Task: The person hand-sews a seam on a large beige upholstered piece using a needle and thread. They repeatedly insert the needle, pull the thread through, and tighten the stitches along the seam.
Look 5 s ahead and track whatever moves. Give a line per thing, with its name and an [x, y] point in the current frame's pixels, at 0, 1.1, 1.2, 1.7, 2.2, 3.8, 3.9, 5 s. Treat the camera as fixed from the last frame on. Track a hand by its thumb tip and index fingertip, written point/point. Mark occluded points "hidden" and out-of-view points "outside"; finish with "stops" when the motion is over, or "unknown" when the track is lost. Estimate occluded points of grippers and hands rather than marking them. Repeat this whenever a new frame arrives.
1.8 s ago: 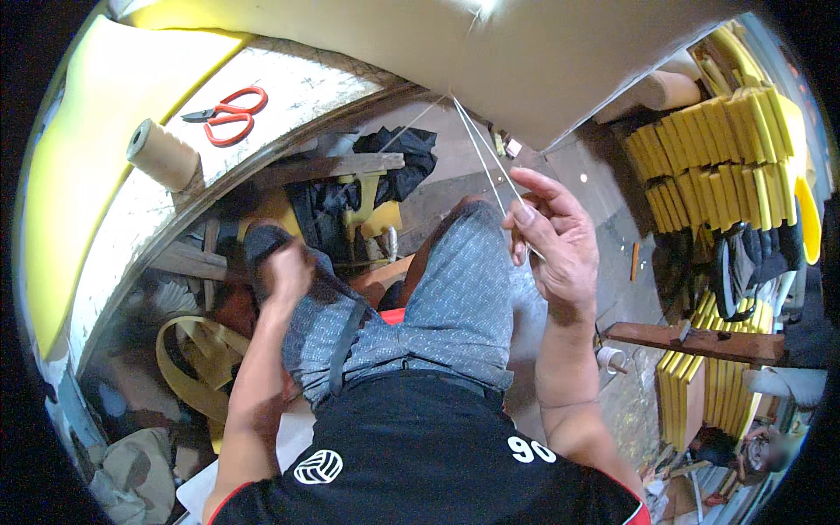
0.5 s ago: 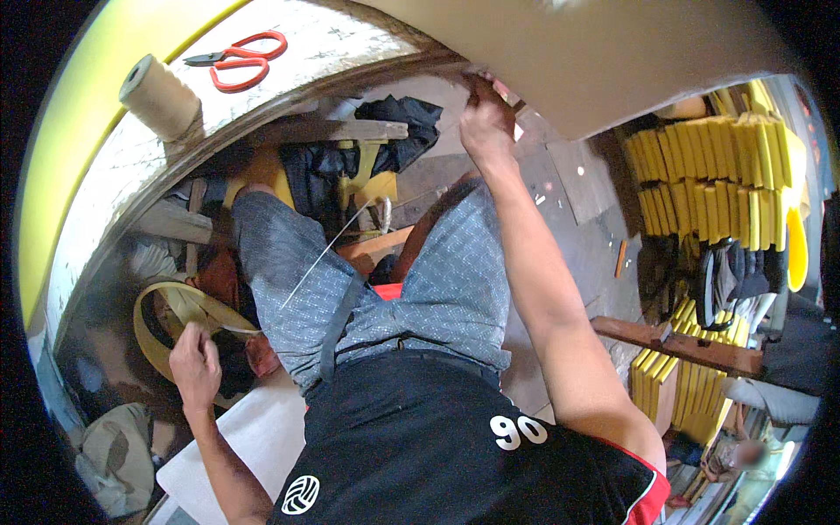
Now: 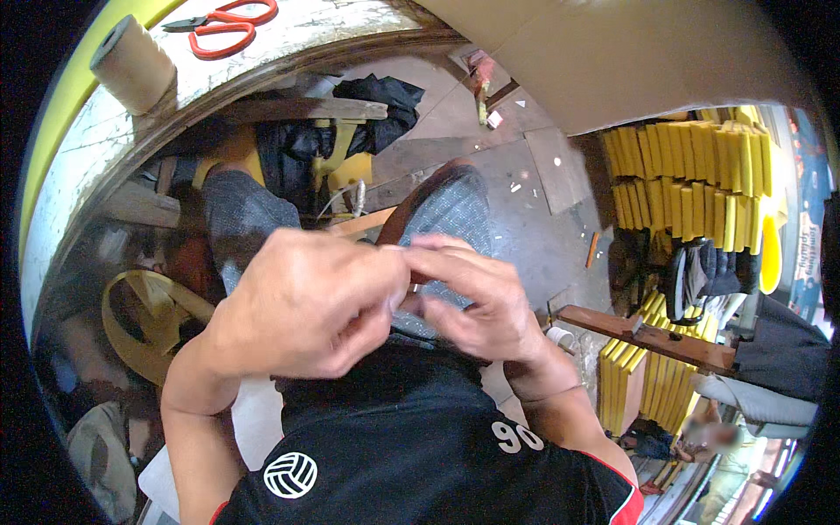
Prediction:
curved metal needle: [413, 285] [535, 58] [535, 56] [524, 52] [522, 54] stops
beige sewing thread: [335, 203] [542, 38] [541, 38] [534, 40] [536, 43] stops
left hand: [381, 308]/[379, 299] [498, 69]/[511, 77] [496, 67]/[510, 68] [485, 56]/[496, 64] [482, 61]/[491, 69] [489, 66]/[493, 72] [488, 66]/[493, 73] [486, 76]/[497, 71]
right hand: [404, 320]/[392, 260] [547, 83]/[542, 65] [548, 82]/[540, 63] [544, 78]/[526, 58] [544, 79]/[526, 62] stops

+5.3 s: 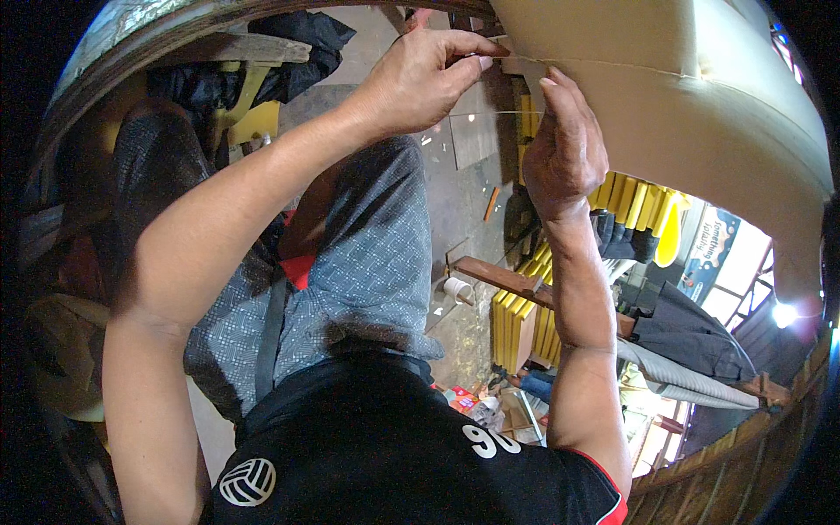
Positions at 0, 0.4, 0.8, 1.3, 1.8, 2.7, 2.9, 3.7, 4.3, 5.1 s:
beige sewing thread: [564, 60] [562, 59] [560, 58] [561, 57] [557, 57] [555, 60] [556, 61] [528, 70] [516, 103] [514, 57]
left hand: [483, 64]/[490, 57] [486, 58]/[492, 53] [486, 51]/[492, 48] [485, 55]/[492, 51] [485, 52]/[488, 49] [484, 58]/[487, 53] [483, 59]/[485, 53] [492, 98]/[518, 70] [466, 164]/[501, 140] [468, 52]/[464, 42]
right hand: [555, 97]/[547, 80] [553, 96]/[545, 78] [551, 96]/[541, 77] [544, 100]/[533, 82] [551, 94]/[541, 77] [546, 94]/[541, 79] [545, 95]/[537, 81] [542, 85]/[546, 71] [546, 76]/[550, 63] [535, 123]/[531, 99]

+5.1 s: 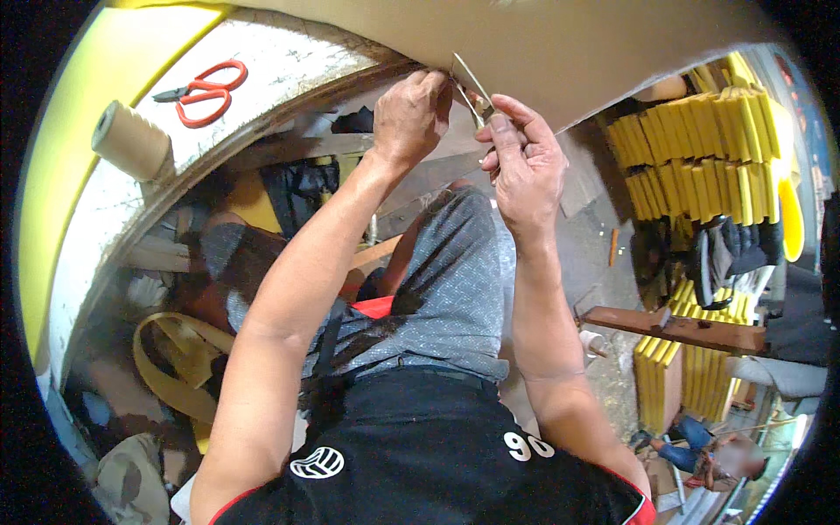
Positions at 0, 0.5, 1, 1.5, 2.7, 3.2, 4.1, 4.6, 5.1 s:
curved metal needle: hidden hidden hidden hidden [176, 326] [347, 319] [487, 103] [474, 77] [473, 82]
beige sewing thread: [470, 79] [448, 132] [468, 157] [325, 172] [298, 263] [342, 262] [481, 67] [492, 66] [487, 73]
left hand: [449, 94]/[443, 88] [419, 121]/[412, 120] [271, 264]/[269, 264] [241, 431]/[234, 435] [166, 351]/[156, 355] [335, 328]/[326, 322] [465, 96]/[472, 90] [455, 100]/[474, 88] [458, 97]/[474, 81]
right hand: [496, 118]/[493, 102] [475, 194]/[456, 163] [531, 271]/[510, 231] [462, 133]/[461, 112] [490, 184]/[496, 157] [372, 325]/[354, 301] [499, 120]/[494, 104] [494, 99]/[476, 85] [493, 101]/[474, 88]

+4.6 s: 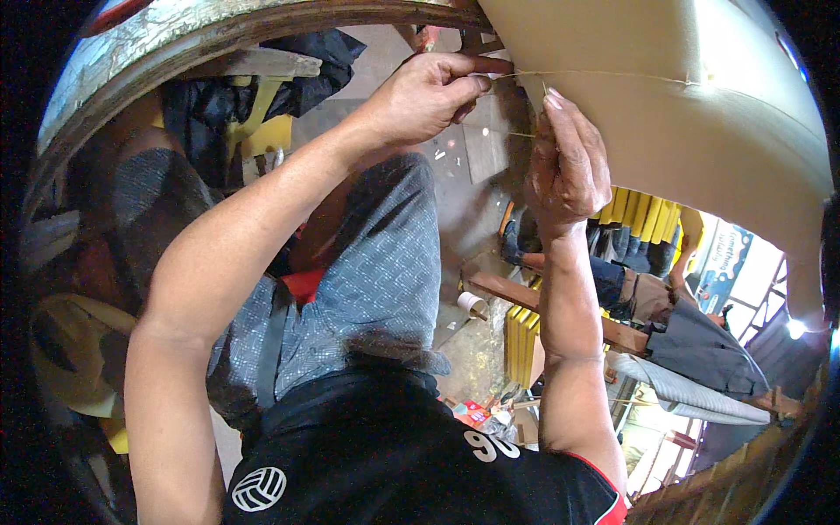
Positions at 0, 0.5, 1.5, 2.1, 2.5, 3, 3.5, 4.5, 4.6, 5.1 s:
curved metal needle: [545, 87] [536, 88] [532, 85] [523, 84] [528, 82] [527, 86] [522, 85] [519, 86] [518, 86] [530, 80]
beige sewing thread: [551, 72] [541, 75] [545, 72] [520, 77] [517, 77] [514, 89] [506, 94] [504, 98] stops
left hand: [489, 85]/[510, 78] [495, 85]/[512, 69] [493, 90]/[510, 82] [494, 96]/[510, 85] [493, 99]/[509, 86] [481, 117]/[500, 104] [476, 117]/[496, 108] [478, 119]/[497, 112] [477, 119]/[495, 111] [472, 137]/[495, 127]
right hand: [549, 120]/[549, 102] [543, 118]/[539, 98] [538, 118]/[531, 97] [527, 115]/[521, 95] [534, 99]/[537, 88] [536, 106]/[535, 94] [517, 108]/[518, 95] [514, 105]/[519, 94] [516, 102]/[521, 90] [542, 88]/[544, 80]

